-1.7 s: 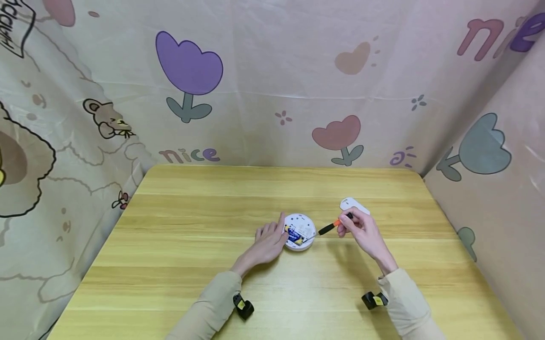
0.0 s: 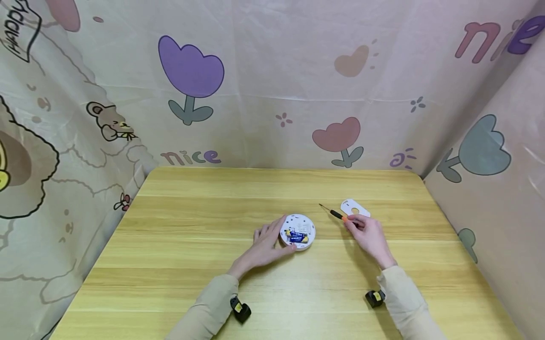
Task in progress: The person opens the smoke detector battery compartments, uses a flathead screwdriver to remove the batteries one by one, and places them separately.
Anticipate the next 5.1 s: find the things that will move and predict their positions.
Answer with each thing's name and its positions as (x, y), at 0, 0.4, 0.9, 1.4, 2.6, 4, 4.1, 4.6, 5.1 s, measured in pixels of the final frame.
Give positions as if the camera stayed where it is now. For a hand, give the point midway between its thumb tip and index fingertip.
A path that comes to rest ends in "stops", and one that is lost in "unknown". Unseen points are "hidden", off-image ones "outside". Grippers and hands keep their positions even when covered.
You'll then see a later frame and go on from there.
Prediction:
blue and yellow battery: (298, 239) (298, 239) (298, 239) (298, 239) (296, 238) (300, 237) (302, 236) (316, 227) (335, 212)
right hand: (342, 223) (340, 231) (340, 232) (336, 228) (299, 240) (303, 239) (305, 239) (318, 231) (340, 217)

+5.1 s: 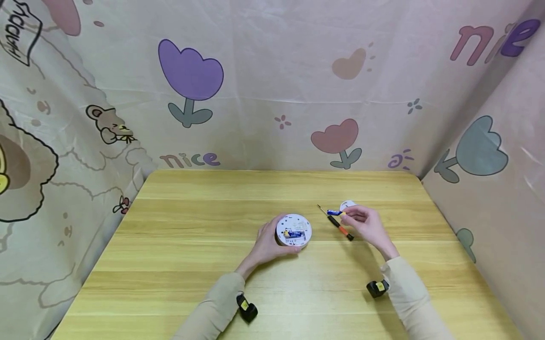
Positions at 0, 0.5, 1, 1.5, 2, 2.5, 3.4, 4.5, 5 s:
blue and yellow battery: (335, 212) (347, 220) stops
right hand: (339, 218) (351, 222) (351, 226) (351, 226) (352, 227) (350, 225) (300, 239) (285, 240) (290, 236)

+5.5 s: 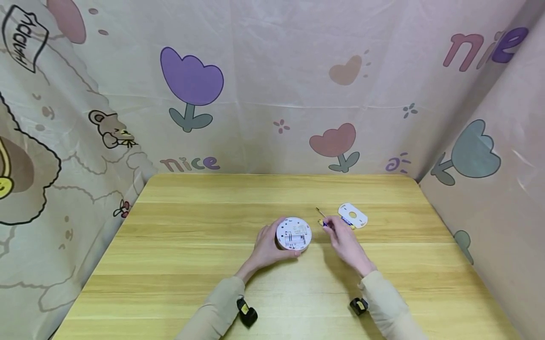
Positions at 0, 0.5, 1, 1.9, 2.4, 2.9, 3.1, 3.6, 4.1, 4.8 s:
blue and yellow battery: (325, 224) (350, 224) (350, 227) stops
right hand: (319, 228) (347, 228) (348, 234) (346, 234) (347, 234) (347, 234) (347, 233) (359, 218) (360, 218) (364, 221)

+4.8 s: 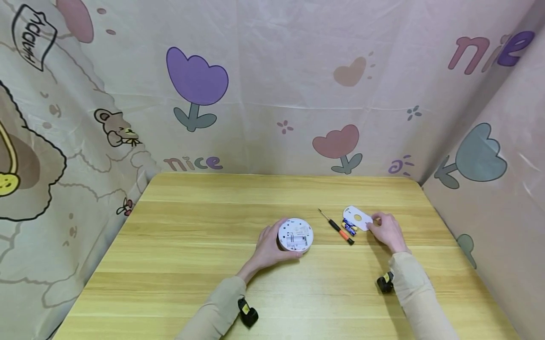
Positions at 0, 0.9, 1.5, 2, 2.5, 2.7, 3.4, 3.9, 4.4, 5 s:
white cover plate with a hole: (358, 217) (359, 218) (360, 217) (367, 213) (353, 207) (339, 214) (314, 223) (303, 227) (297, 226) (294, 225)
left hand: (289, 239) (290, 239) (290, 239) (287, 238) (285, 236) (284, 235) (274, 230) (281, 230) stops
right hand: (366, 223) (365, 222) (365, 224) (375, 217) (359, 212) (346, 215) (320, 220) (309, 225) (304, 223) (299, 224)

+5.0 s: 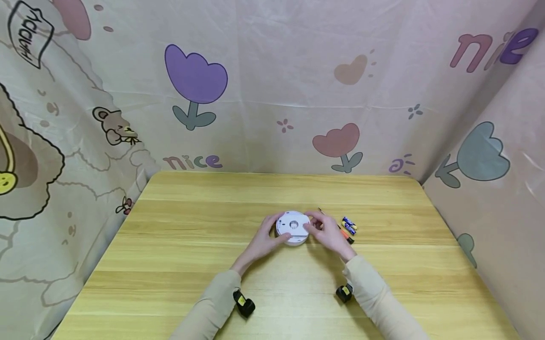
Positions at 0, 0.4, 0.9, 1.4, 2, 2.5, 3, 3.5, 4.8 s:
right hand: (299, 223) (297, 229) (296, 230) (297, 228) (295, 230) (296, 232) stops

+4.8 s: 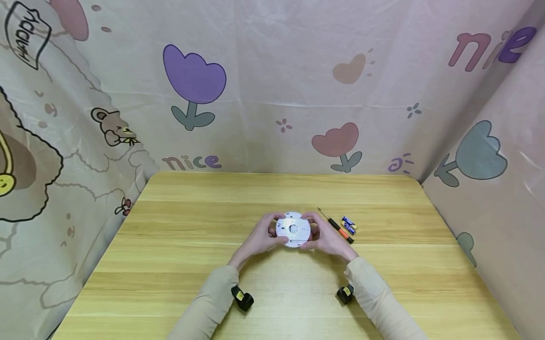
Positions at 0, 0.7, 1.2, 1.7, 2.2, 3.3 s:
left hand: (281, 231) (276, 226) (275, 223) (270, 229) (272, 230) (275, 236)
right hand: (296, 235) (301, 229) (301, 225) (300, 229) (299, 233) (299, 236)

